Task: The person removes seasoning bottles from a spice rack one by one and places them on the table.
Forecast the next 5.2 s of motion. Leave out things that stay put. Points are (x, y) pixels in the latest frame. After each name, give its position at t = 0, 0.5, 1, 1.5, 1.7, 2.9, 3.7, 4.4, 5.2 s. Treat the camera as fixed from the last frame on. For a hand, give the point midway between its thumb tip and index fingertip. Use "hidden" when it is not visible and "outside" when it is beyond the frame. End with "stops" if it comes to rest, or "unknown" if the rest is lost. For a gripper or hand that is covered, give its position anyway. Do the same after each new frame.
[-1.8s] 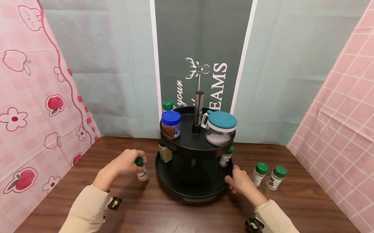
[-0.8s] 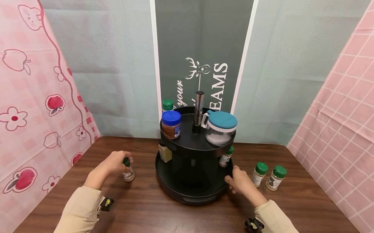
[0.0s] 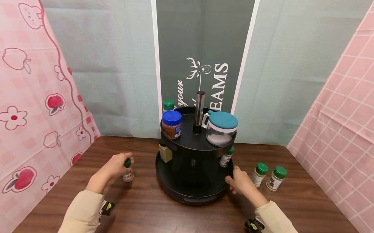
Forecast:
left hand: (132, 169) (133, 168) (137, 163) (144, 163) (149, 168) (152, 175) (158, 185) (165, 199) (176, 209)
right hand: (236, 176) (236, 176) (234, 179) (225, 177) (216, 182) (197, 201) (208, 201) (220, 198) (225, 195)

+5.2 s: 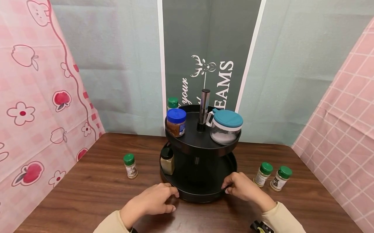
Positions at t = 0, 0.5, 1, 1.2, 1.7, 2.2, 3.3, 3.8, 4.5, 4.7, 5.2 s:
left hand: (180, 207) (180, 207) (180, 204) (180, 204) (180, 200) (178, 184) (174, 157) (175, 156) (176, 156) (176, 156) (175, 153)
right hand: (229, 194) (229, 193) (226, 184) (232, 176) (238, 176) stops

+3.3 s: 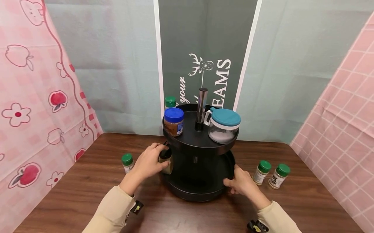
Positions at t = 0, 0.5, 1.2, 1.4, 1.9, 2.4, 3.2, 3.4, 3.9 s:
square spice jar with black lid: (167, 162) (167, 161) (167, 161) (168, 161) (167, 158) (165, 156) (152, 161) (148, 164) (143, 173)
left hand: (172, 157) (173, 156) (174, 156) (175, 156) (173, 153) (172, 151) (157, 157) (154, 160) (149, 168)

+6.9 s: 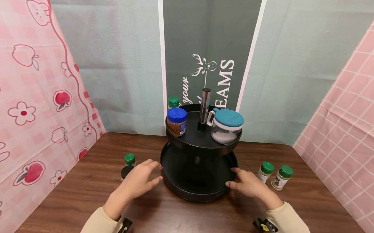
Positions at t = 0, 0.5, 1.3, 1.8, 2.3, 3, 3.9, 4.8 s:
left hand: (164, 175) (182, 185) (196, 196) (194, 197) (185, 194) (174, 186) (169, 181) (196, 194)
right hand: (234, 178) (238, 180) (244, 179) (245, 182) (242, 193) (233, 209) (225, 219) (243, 196)

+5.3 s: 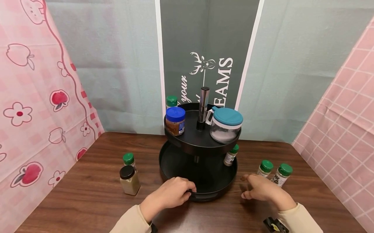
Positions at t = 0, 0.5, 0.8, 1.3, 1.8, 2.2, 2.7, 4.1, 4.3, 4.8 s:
left hand: (195, 196) (190, 195) (184, 192) (177, 188) (177, 181) (171, 166) (165, 165) stops
right hand: (247, 190) (244, 197) (239, 202) (231, 212) (232, 210) (233, 209) (234, 208) (232, 182) (233, 176) (235, 166)

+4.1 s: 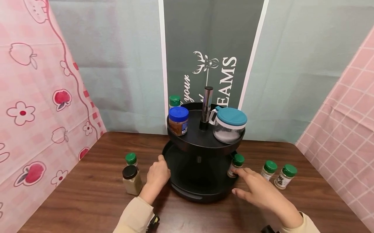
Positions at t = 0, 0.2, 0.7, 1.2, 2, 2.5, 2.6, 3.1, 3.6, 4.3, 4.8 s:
green-capped spice bottle: (236, 165) (236, 165) (236, 165) (235, 166) (234, 166) (235, 166) (235, 167) (241, 162) (243, 162) (253, 163) (253, 169)
right hand: (236, 183) (237, 176) (239, 166) (241, 162) (238, 163) (238, 161) (237, 162) (245, 158) (247, 157) (256, 157) (255, 164)

